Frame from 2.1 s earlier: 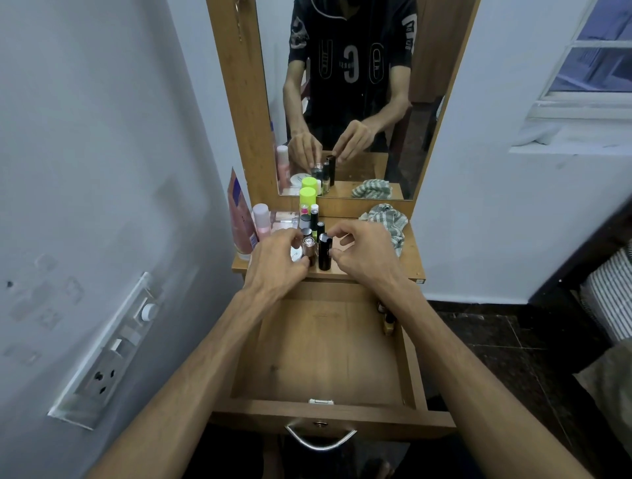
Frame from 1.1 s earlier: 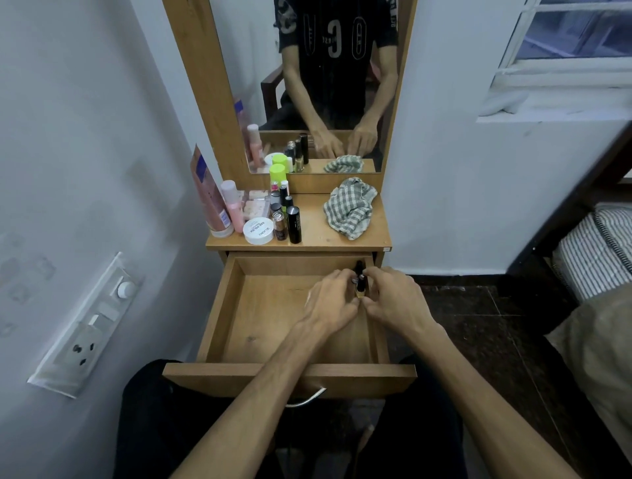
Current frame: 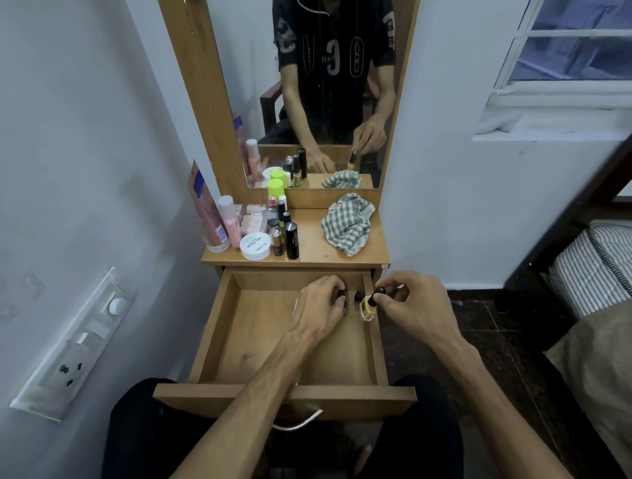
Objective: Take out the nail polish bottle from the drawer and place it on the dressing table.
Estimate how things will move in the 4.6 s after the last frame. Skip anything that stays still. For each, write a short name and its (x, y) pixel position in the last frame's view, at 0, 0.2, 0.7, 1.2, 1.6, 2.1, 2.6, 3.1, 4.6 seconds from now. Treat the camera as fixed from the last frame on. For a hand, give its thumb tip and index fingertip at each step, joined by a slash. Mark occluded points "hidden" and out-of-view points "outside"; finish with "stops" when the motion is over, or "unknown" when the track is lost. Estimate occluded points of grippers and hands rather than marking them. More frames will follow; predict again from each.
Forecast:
yellow nail polish with black cap: (370, 306) (374, 302) (344, 239) (308, 223) (301, 224) (299, 216) stops
blue-label nail polish with black cap: (341, 296) (333, 295) (322, 213) (296, 210) stops
peach nail polish with black cap: (358, 300) (358, 300) (358, 300) (358, 300) (358, 300) (358, 300) (360, 299) (342, 287) (302, 236)
left hand: (341, 299)/(341, 291) (332, 295)/(334, 285) (319, 203)/(322, 196) (294, 195)/(299, 192) (295, 201)/(299, 199) (292, 192)/(298, 185) (318, 248)/(323, 249) (291, 302)/(297, 301) (287, 344)/(291, 346)
right hand: (377, 296)/(375, 290) (379, 286)/(378, 281) (345, 224)/(344, 219) (312, 210)/(306, 205) (302, 210)/(297, 203) (331, 228)/(328, 227) (357, 302)/(364, 292) (347, 283)/(349, 284) (344, 337)/(347, 331)

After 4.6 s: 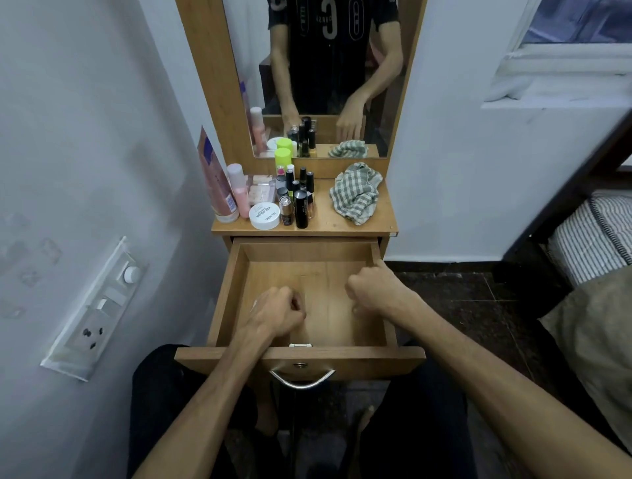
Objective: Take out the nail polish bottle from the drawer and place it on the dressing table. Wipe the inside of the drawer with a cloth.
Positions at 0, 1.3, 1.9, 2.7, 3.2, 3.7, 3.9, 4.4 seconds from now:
green and white checked cloth: (355, 193) (355, 193) (364, 201) (330, 298) (342, 292) (253, 288) (253, 305) (301, 300)
left hand: (298, 309)/(301, 312) (279, 333)/(274, 339) (277, 316)/(272, 320) (275, 314)/(275, 319) (239, 270)/(242, 261) (236, 270)/(239, 256) (232, 265)/(237, 256) (235, 271)/(238, 257)
right hand: (354, 302)/(356, 297) (354, 214)/(357, 217) (368, 186)/(375, 200) (328, 304)/(340, 279) (338, 293)/(357, 272) (249, 294)/(249, 277) (243, 304)/(246, 286) (299, 328)/(304, 303)

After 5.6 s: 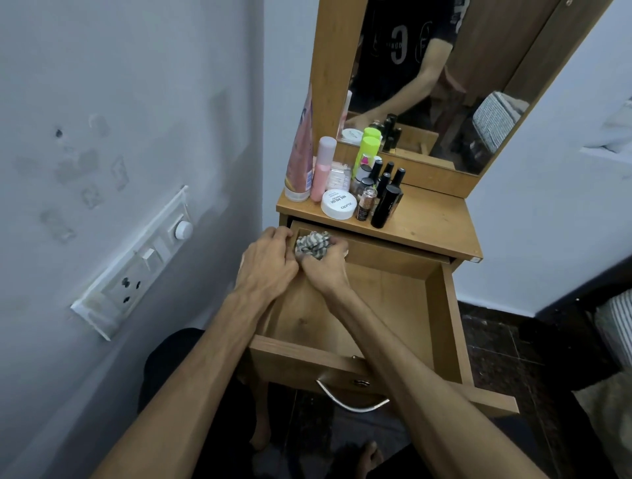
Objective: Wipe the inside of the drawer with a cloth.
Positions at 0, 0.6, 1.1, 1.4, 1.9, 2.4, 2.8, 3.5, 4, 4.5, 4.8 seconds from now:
green and white checked cloth: (314, 245) (290, 329) (366, 338) (403, 352) (409, 286) (448, 341) (437, 291) (385, 386) (271, 293) (263, 263) (248, 339)
left hand: (286, 246)/(288, 230) (292, 249)/(296, 249) (309, 279)/(310, 280) (312, 288)/(315, 290) (309, 286)/(317, 286) (311, 284)/(317, 285) (310, 284)/(317, 288) (285, 261)/(302, 262) (257, 256)/(267, 255) (252, 264)/(261, 266) (248, 266)/(253, 268)
right hand: (296, 253)/(326, 242) (282, 328)/(268, 324) (369, 348)/(367, 342) (413, 362)/(401, 344) (417, 314)/(419, 298) (427, 310)/(438, 317) (450, 302)/(440, 294) (372, 368)/(388, 378) (266, 267)/(266, 254) (271, 264)/(270, 267) (258, 340)/(253, 333)

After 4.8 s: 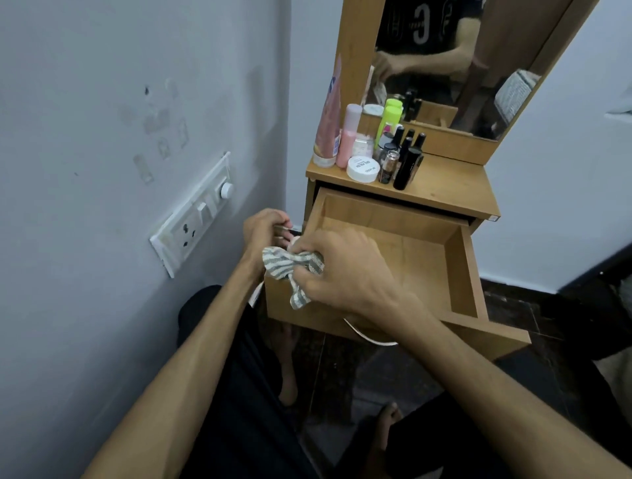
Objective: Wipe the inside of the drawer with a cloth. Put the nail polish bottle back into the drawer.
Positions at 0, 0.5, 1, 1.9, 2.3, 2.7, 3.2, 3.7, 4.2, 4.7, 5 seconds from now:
green and white checked cloth: (291, 269) (278, 318) (369, 329) (382, 380) (314, 331) (433, 358) (530, 377) (491, 226) (467, 161) (498, 162) (498, 162)
left hand: (283, 223)/(288, 224) (350, 262)/(349, 273) (356, 259)/(349, 289) (365, 267)/(351, 289) (360, 269)/(345, 289) (362, 275)/(348, 291) (364, 271)/(352, 290) (461, 205)/(475, 206) (425, 200)/(437, 195) (373, 183)/(379, 178) (399, 153)/(388, 142)
right hand: (300, 269)/(295, 266) (301, 341)/(303, 336) (391, 353)/(384, 337) (406, 403)/(395, 383) (332, 352)/(331, 350) (449, 378)/(446, 375) (535, 361)/(510, 343) (496, 201)/(493, 198) (462, 154)/(476, 153) (429, 148)/(433, 137) (407, 152)/(416, 146)

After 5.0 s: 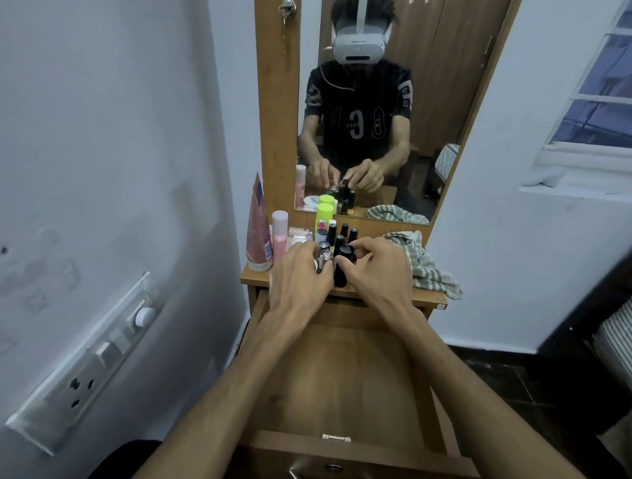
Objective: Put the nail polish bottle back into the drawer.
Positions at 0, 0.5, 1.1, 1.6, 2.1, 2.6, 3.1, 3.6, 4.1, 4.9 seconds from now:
tall black bottle: (342, 267) (401, 303) (408, 323) (408, 325) (406, 324) (415, 332) stops
rose-gold nail polish with silver cap: (323, 259) (351, 292) (395, 342) (398, 347) (403, 339) (407, 344) stops
peach nail polish with black cap: (353, 263) (353, 263) (353, 263) (353, 263) (353, 263) (353, 263) (351, 258) (401, 339) (409, 345) (415, 345)
clear nail polish with black cap: (339, 244) (339, 244) (339, 244) (339, 244) (339, 244) (341, 252) (344, 259) (386, 357) (411, 374) (413, 366)
left hand: (330, 255)/(319, 243) (364, 291)/(352, 290) (403, 350)/(397, 344) (398, 347)/(400, 344) (394, 346)/(399, 339) (348, 255)/(351, 249) (344, 244)/(339, 239) (387, 338)/(387, 332) (411, 370)/(410, 362) (417, 364)/(410, 349)
right hand: (337, 253)/(348, 244) (400, 293)/(401, 286) (404, 324)/(410, 323) (411, 341)/(404, 310) (410, 340)/(403, 313) (380, 275)/(376, 260) (350, 251)/(352, 245) (403, 327)/(406, 327) (412, 351)/(413, 346) (427, 347)/(411, 329)

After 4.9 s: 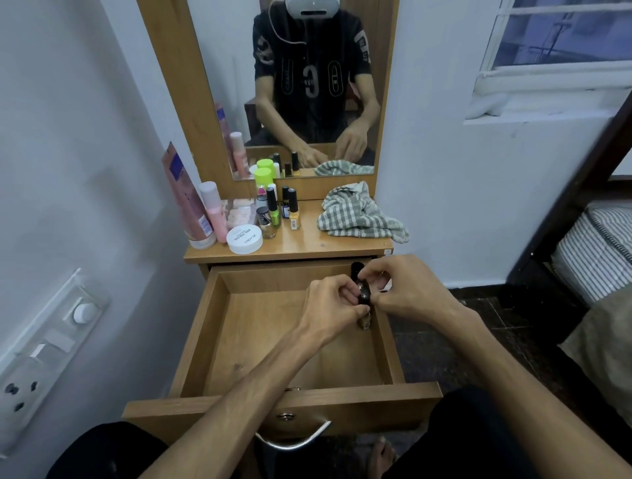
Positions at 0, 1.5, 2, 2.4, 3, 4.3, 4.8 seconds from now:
yellow nail polish with black cap: (293, 213) (369, 337) (369, 325) (369, 323) (368, 321) (366, 329) (366, 329)
blue-label nail polish with black cap: (285, 205) (285, 205) (285, 205) (285, 205) (285, 205) (288, 193) (346, 293)
gold nail polish with grey cap: (266, 223) (349, 334) (365, 353) (371, 349) stops
green nail polish with black cap: (274, 209) (274, 209) (274, 209) (274, 209) (274, 209) (279, 202) (319, 329)
left hand: (368, 309)/(361, 297) (354, 336)/(347, 328) (363, 355)/(363, 346) (371, 354)/(368, 341) (370, 353)/(368, 340) (277, 197)/(271, 196) (321, 310)/(316, 309)
right hand: (373, 291)/(358, 278) (363, 329)/(362, 315) (365, 323)/(368, 317) (378, 321)/(364, 305) (368, 317)/(362, 313) (286, 193)/(286, 192) (347, 277)/(346, 270)

